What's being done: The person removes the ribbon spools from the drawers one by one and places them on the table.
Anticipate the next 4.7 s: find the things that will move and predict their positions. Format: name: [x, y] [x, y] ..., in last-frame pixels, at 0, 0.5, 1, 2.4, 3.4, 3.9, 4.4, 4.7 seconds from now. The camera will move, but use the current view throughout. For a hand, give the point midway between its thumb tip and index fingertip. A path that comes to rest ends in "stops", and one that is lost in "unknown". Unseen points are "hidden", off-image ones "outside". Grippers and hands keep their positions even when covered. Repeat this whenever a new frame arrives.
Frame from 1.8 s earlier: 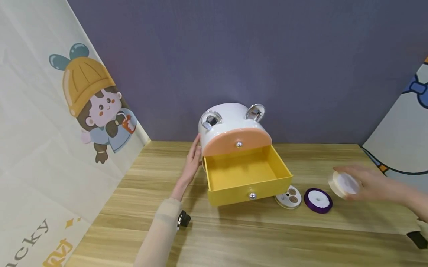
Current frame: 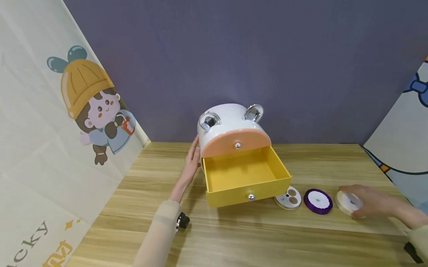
yellow drawer: [245, 177] [245, 177] [245, 177] [245, 176] [240, 167] [238, 164] [237, 161] [236, 160]
right hand: [352, 204] [349, 199] [303, 200] [250, 198] [242, 177] [240, 170] [238, 165] [238, 164]

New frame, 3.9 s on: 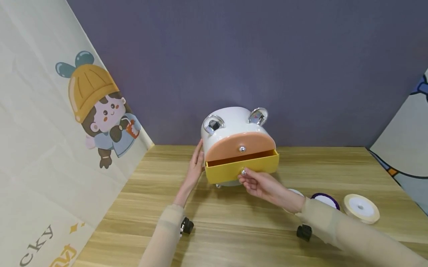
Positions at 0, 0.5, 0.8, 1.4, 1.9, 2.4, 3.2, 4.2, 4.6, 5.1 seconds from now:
gray-green drawer: [230, 184] [230, 184] [230, 184] [230, 184] [238, 178] [241, 178] [245, 186] [247, 195] stops
right hand: [245, 173] [242, 168] [242, 167] [247, 184] [241, 182] [241, 184] [245, 200] [249, 217] [252, 224] [246, 193]

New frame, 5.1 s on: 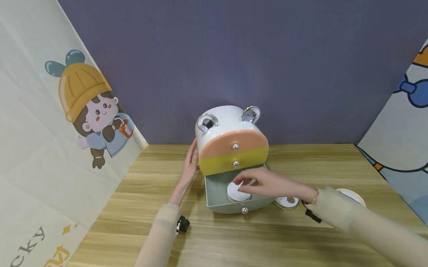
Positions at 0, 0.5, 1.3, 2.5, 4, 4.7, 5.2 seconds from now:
white ribbon spool: [239, 191] [239, 191] [237, 190] [298, 207] [292, 234] [290, 230] [290, 230]
right hand: [239, 189] [239, 192] [237, 193] [295, 209] [288, 240] [259, 226] [243, 219]

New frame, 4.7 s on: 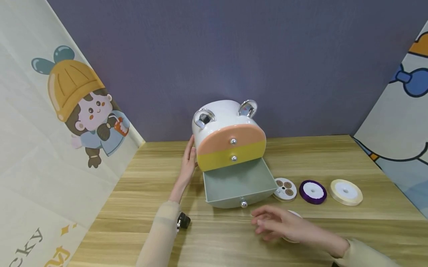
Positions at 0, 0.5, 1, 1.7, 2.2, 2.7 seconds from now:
gray-green drawer: [239, 185] [239, 185] [238, 184] [237, 177] [235, 174] [233, 171]
right hand: [258, 221] [242, 214] [242, 205] [238, 192] [235, 184] [233, 179]

